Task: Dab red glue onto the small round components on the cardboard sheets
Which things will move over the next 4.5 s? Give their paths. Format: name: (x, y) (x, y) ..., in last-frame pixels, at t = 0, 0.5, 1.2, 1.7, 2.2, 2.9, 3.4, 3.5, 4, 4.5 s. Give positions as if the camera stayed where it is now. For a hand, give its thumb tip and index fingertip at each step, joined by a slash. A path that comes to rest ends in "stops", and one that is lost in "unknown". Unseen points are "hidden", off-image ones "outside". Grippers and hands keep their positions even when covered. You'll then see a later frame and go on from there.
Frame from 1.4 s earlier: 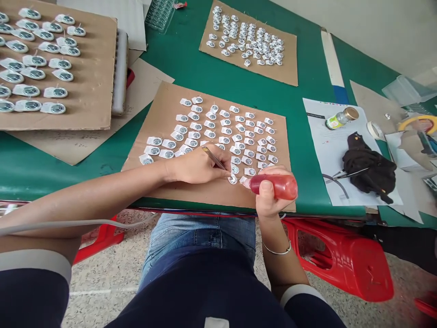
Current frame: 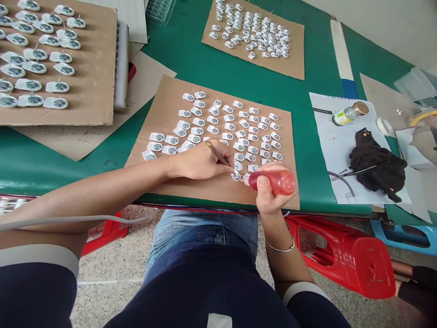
red glue squeeze bottle: (270, 182) (269, 183) (266, 182) (303, 173) (298, 143) (269, 148) (264, 149) (263, 150) (264, 148) (268, 147)
metal tweezers with yellow end: (221, 157) (220, 157) (220, 157) (220, 155) (219, 162) (221, 204) (221, 207) (221, 207) (220, 206) (221, 195)
left hand: (233, 171)/(234, 173) (232, 171)/(233, 173) (232, 172)/(233, 174) (234, 170)/(234, 172) (232, 166)/(235, 169) (234, 183)/(228, 186) (234, 183)/(228, 187) (234, 183)/(228, 187) (235, 183)/(228, 186) (233, 179)/(229, 184)
right hand: (258, 177)/(263, 173) (257, 178)/(263, 172) (254, 178)/(259, 171) (312, 168)/(296, 161) (296, 136)/(287, 136) (254, 146)/(257, 147) (248, 148)/(251, 149) (248, 147)/(250, 148) (250, 145)/(252, 147) (254, 143)/(257, 145)

